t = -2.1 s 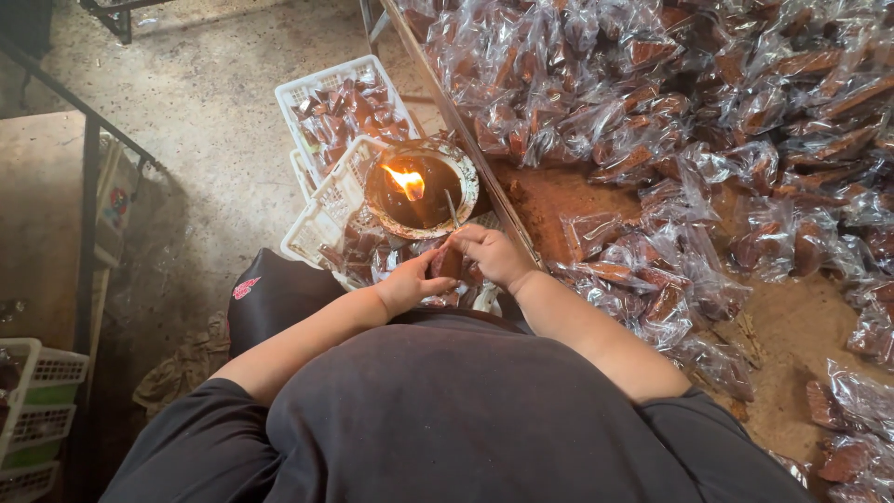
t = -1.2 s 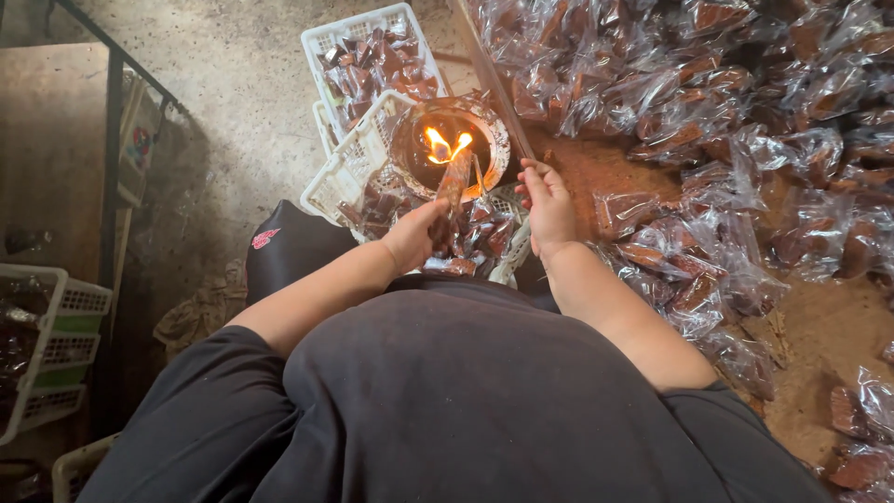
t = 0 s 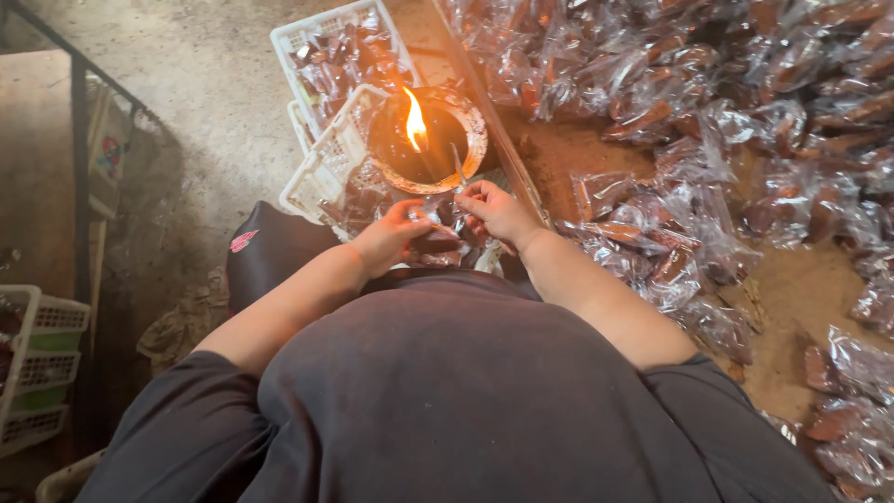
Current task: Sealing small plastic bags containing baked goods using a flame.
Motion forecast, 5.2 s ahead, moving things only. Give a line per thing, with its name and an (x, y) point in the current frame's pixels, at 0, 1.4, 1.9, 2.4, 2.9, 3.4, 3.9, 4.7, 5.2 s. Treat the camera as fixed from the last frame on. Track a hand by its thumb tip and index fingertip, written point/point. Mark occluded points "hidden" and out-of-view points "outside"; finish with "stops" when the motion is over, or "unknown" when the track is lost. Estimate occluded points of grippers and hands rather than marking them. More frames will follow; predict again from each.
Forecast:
clear bag with brown cake: hidden (430, 207) (443, 215) (442, 226) (423, 194) (443, 211) (442, 223) hidden hidden
clear bag with brown cake: (603, 193) (603, 193) (603, 193) (603, 193) (603, 193) (603, 193) (603, 193) (437, 214) (437, 221)
left hand: (431, 222)/(422, 201) (433, 217)/(420, 196) (429, 216)/(424, 207) (420, 219)/(423, 197) (434, 192)/(439, 197) (463, 230)/(445, 234) (442, 233)/(431, 197) (433, 214)/(438, 198) (426, 211)/(432, 199)
right hand: (456, 202)/(465, 199) (450, 215)/(444, 197) (459, 198)/(476, 150) (458, 206)/(463, 214) (489, 171)/(488, 166) (461, 202)/(459, 199) (452, 222)/(459, 224) (446, 240)/(440, 172) (441, 240)/(443, 180)

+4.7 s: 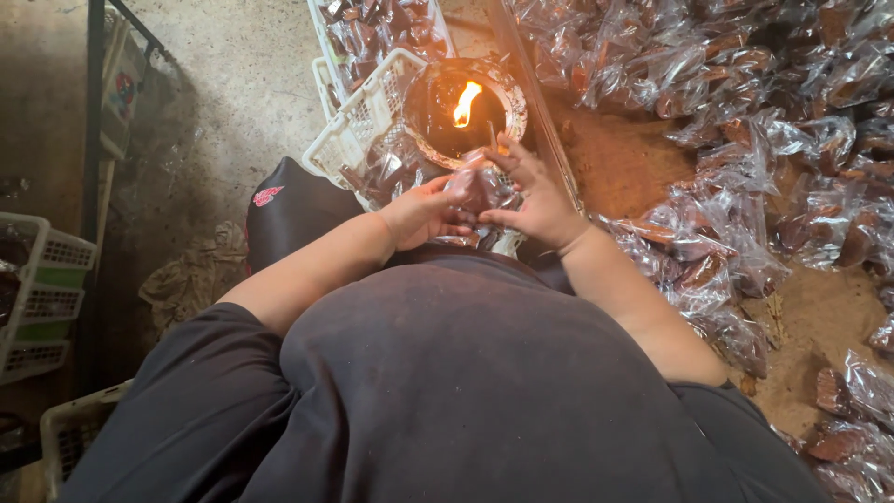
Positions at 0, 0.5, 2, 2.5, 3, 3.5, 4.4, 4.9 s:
clear bag with brown cake: (472, 193) (470, 200) (472, 198) (456, 168) (488, 191) (474, 212) hidden hidden
bunch of bagged brown cakes: (701, 251) (701, 251) (701, 251) (701, 251) (701, 251) (701, 251) (692, 277) (671, 218)
left hand: (468, 192)/(472, 176) (460, 188)/(466, 176) (463, 199)/(459, 163) (463, 177)/(468, 181) (491, 214)/(480, 216) (469, 211)/(468, 187) (404, 193)/(404, 195) (404, 200)/(398, 199)
right hand: (478, 220)/(482, 149) (472, 219)/(481, 158) (497, 186)/(499, 198) (532, 151)/(528, 151) (492, 173)/(488, 171) (490, 205)/(487, 209) (665, 284)/(737, 245) (616, 250)/(660, 198)

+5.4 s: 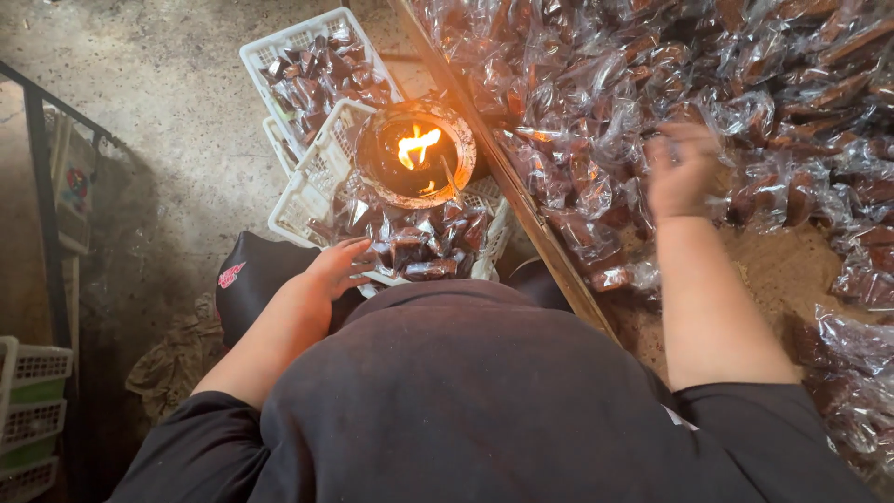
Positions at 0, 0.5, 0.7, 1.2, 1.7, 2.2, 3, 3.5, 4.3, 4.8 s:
clear bag with brown cake: hidden (692, 114) (515, 152) (443, 230) (446, 234) (438, 229) (418, 209) (417, 211) (438, 250) hidden
left hand: (368, 240)/(363, 239) (402, 244)/(405, 237) (436, 217)/(414, 169) (436, 244)/(421, 215) (437, 242)/(428, 232) (437, 236)/(430, 210) (427, 223)/(427, 223) (424, 211)/(429, 222) (448, 241)/(442, 228) (425, 233)/(415, 216)
right hand: (652, 138)/(655, 129) (717, 91)/(706, 99) (555, 119)/(555, 119) (452, 223)/(461, 175) (459, 207)/(453, 195) (452, 214)/(450, 215) (504, 164)/(492, 159) (477, 184)/(470, 180) (479, 182)/(481, 177) (502, 161)/(500, 171)

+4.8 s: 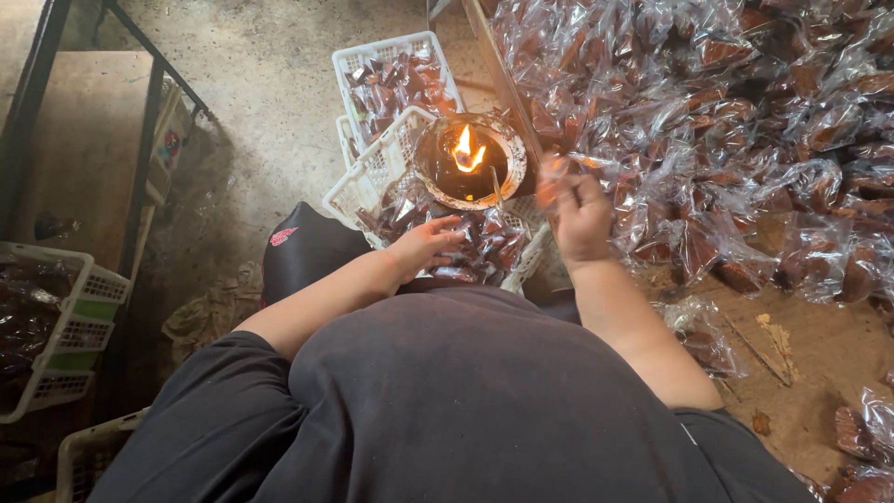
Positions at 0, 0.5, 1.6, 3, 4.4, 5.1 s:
clear bag with brown cake: (556, 182) (467, 219) (478, 232) (459, 198) hidden hidden
clear bag with brown cake: hidden hidden hidden hidden (589, 190) (470, 223)
left hand: (464, 234)/(457, 219) (466, 234)/(464, 216) (469, 231)/(465, 225) (462, 202)/(469, 216) (456, 231)/(452, 221) (472, 226)/(467, 213)
right hand: (550, 177)/(546, 187) (525, 197)/(510, 209) (489, 223)/(484, 204) (542, 189)/(534, 184) (573, 210)/(577, 193) (496, 223)/(497, 216)

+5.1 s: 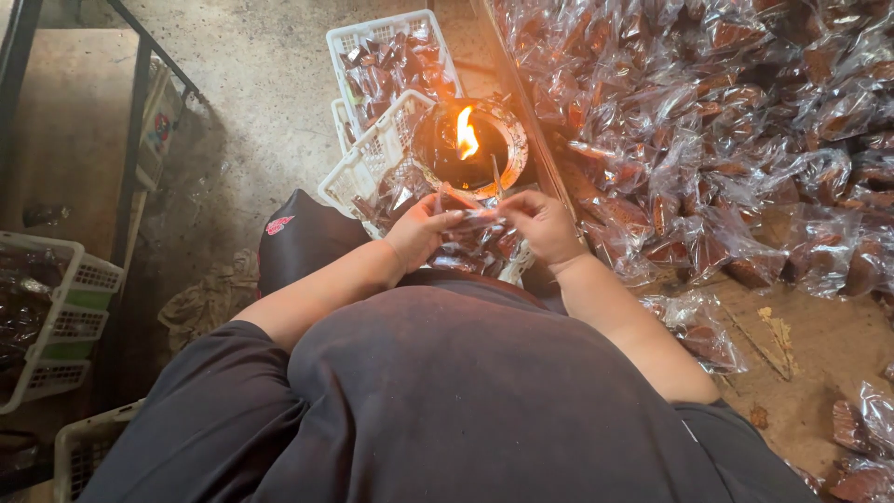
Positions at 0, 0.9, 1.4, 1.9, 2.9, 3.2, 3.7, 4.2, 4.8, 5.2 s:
clear bag with brown cake: (471, 211) (469, 204) (469, 215) (485, 224) (481, 227) (479, 219) (484, 224) (461, 195) (469, 238) hidden
left hand: (473, 214)/(467, 201) (465, 220)/(458, 197) (466, 214)/(466, 203) (467, 219)/(461, 227) (484, 251)/(480, 228) (474, 243)/(470, 222) (478, 241)/(476, 232) (461, 203)/(471, 214) (464, 218)/(461, 201) (453, 217)/(441, 200)
right hand: (498, 211)/(498, 204) (490, 213)/(493, 210) (481, 222)/(475, 214) (495, 209)/(489, 195) (494, 203)/(486, 205) (536, 175)/(526, 176) (514, 191)/(503, 183) (522, 187)/(517, 180) (508, 205)/(507, 202) (577, 177)/(587, 159)

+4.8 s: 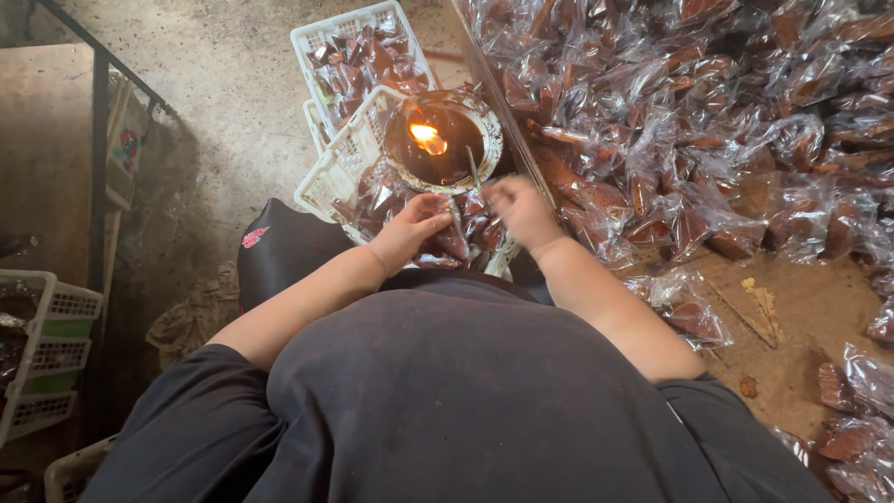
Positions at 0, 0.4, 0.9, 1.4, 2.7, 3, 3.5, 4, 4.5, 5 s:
clear bag with brown cake: hidden (561, 149) (457, 198) (451, 208) (450, 213) (454, 222) (465, 211) (449, 214) (464, 223) (434, 190)
left hand: (444, 215)/(440, 198) (433, 215)/(420, 198) (439, 210)/(431, 190) (447, 222)/(432, 190) (445, 219)/(432, 200) (452, 222)/(447, 213) (443, 217)/(437, 216) (428, 203)/(422, 197) (465, 251)/(456, 237) (436, 199)/(440, 214)
right hand: (488, 198)/(486, 196) (556, 164)/(564, 145) (492, 188)/(499, 166) (463, 227)/(467, 174) (472, 197)/(470, 212) (467, 210)/(450, 201) (464, 212)/(503, 143) (473, 207)/(479, 219) (465, 213)/(453, 200) (527, 165)/(517, 162)

